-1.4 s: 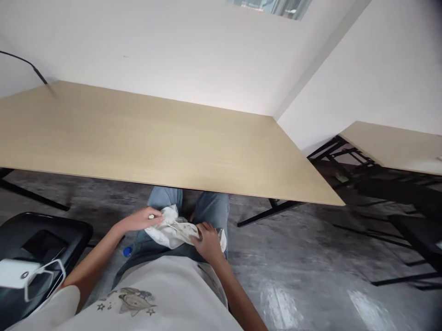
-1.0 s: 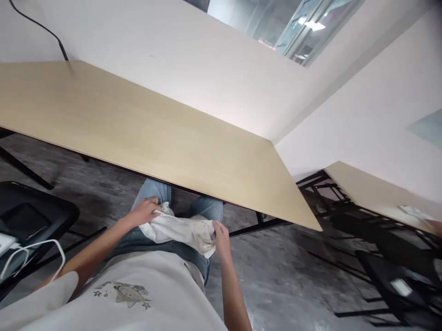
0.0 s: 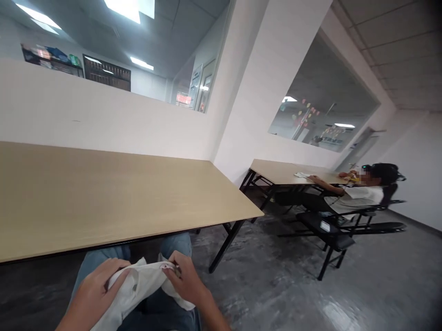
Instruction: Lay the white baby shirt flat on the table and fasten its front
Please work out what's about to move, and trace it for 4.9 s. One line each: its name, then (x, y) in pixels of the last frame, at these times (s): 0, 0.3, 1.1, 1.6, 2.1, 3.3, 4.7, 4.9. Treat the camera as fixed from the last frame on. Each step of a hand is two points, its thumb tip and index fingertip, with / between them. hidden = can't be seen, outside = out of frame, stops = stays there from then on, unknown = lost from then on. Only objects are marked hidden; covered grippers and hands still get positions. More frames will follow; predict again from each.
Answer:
white patterned baby shirt: (142, 283) (140, 292) (132, 279) (141, 256) (117, 271) (159, 212) (156, 194) (160, 199)
left hand: (127, 272)/(129, 266) (118, 271)/(117, 270) (80, 253)/(73, 269) (77, 226)/(82, 229) (59, 225)/(67, 227) (110, 184)/(111, 185) (137, 164)/(137, 171) (151, 160)/(151, 163)
right hand: (167, 267)/(172, 269) (162, 270)/(165, 264) (198, 249)/(187, 244) (204, 231)/(200, 228) (194, 250)/(194, 255) (207, 189)/(208, 199) (182, 177)/(187, 183) (182, 179)/(184, 183)

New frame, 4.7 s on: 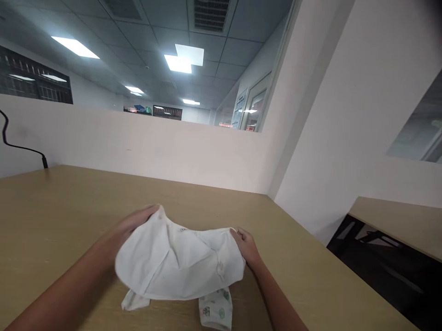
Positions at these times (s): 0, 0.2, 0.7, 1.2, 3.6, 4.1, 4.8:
white patterned baby shirt: (185, 263) (193, 267) (188, 267) (194, 266) (181, 257) stops
left hand: (163, 207)/(163, 215) (181, 204)/(183, 205) (166, 256)/(164, 243) (153, 249)/(158, 248) unknown
right hand: (231, 230)/(239, 241) (230, 234)/(234, 241) (219, 238)/(210, 235) (219, 263)/(219, 263) (228, 240)/(230, 248) stops

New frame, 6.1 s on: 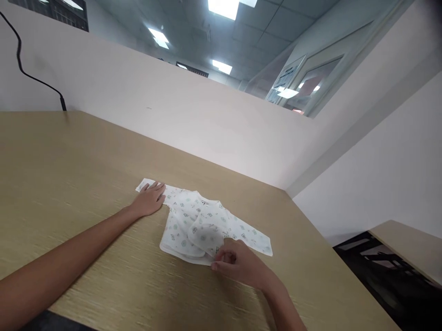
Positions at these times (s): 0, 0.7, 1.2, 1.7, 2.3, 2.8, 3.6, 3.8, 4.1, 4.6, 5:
left hand: (163, 196)/(166, 189) (163, 196)/(166, 189) (164, 196)/(167, 190) (164, 193)/(167, 193) (163, 194)/(166, 188) (163, 194)/(165, 188) (175, 206)/(174, 192) (174, 203)/(172, 191) (182, 219)/(185, 204) (176, 244)/(178, 245) (179, 241)/(176, 242)
right hand: (214, 267)/(220, 270) (203, 254)/(200, 245) (174, 263)/(171, 258) (161, 264)/(158, 259) (195, 263)/(201, 257) (205, 256)/(201, 260) (225, 231)/(231, 220) (230, 228)/(233, 219) (229, 221)/(235, 212) (213, 228)/(211, 215) (213, 228)/(211, 215)

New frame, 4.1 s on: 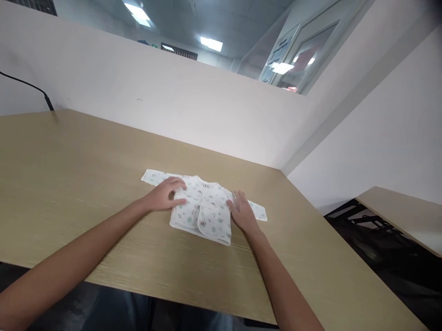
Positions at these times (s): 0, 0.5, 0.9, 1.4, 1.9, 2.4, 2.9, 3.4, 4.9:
left hand: (186, 201)/(187, 189) (183, 223)/(185, 224) (185, 220)/(183, 222) (179, 190)/(182, 186) (164, 182)/(156, 173) (193, 207)/(197, 198) (192, 210)/(192, 194) (194, 213)/(197, 201) (195, 212)/(195, 198)
right hand: (229, 200)/(234, 192) (214, 207)/(212, 197) (215, 207)/(212, 197) (224, 199)/(221, 191) (241, 202)/(245, 196) (211, 204)/(207, 192) (208, 214)/(208, 198) (204, 237)/(205, 246) (200, 235)/(207, 234)

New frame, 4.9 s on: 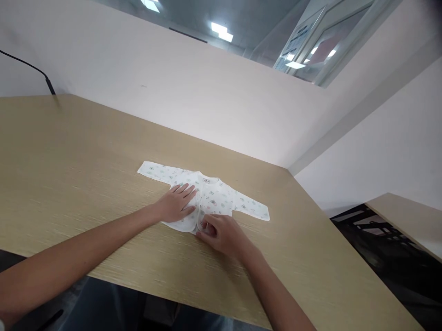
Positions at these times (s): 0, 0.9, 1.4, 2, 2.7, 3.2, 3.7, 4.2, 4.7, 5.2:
right hand: (200, 232)/(208, 232) (205, 225)/(207, 230) (203, 228)/(206, 234) (219, 204)/(220, 193) (247, 194)/(243, 199) (253, 188)/(246, 195) (259, 188)/(254, 194) (246, 194)/(244, 195) (242, 200)/(241, 195) (242, 200)/(241, 195)

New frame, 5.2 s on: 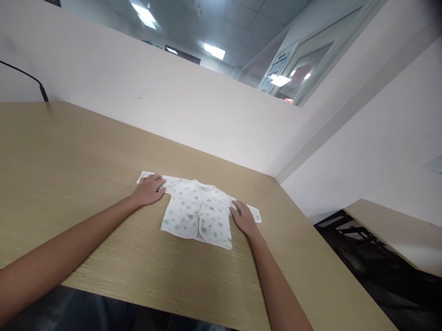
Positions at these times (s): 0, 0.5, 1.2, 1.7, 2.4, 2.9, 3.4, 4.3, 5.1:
white patterned baby shirt: (200, 211) (200, 211) (200, 211) (200, 211) (200, 211) (200, 211) (200, 211) (200, 211) (197, 232)
left hand: (165, 187)/(166, 183) (165, 188)/(166, 183) (165, 188)/(166, 183) (165, 187)/(166, 183) (190, 211)/(192, 199) (193, 218)/(193, 198) (169, 186)/(164, 173) (180, 243)/(190, 215) (198, 206)/(197, 206)
right hand: (232, 207)/(232, 202) (232, 208)/(231, 202) (231, 207)/(231, 202) (232, 208)/(232, 202) (208, 208)/(207, 198) (200, 213)/(208, 200) (237, 204)/(238, 200) (201, 229)/(205, 211) (203, 208)/(204, 209)

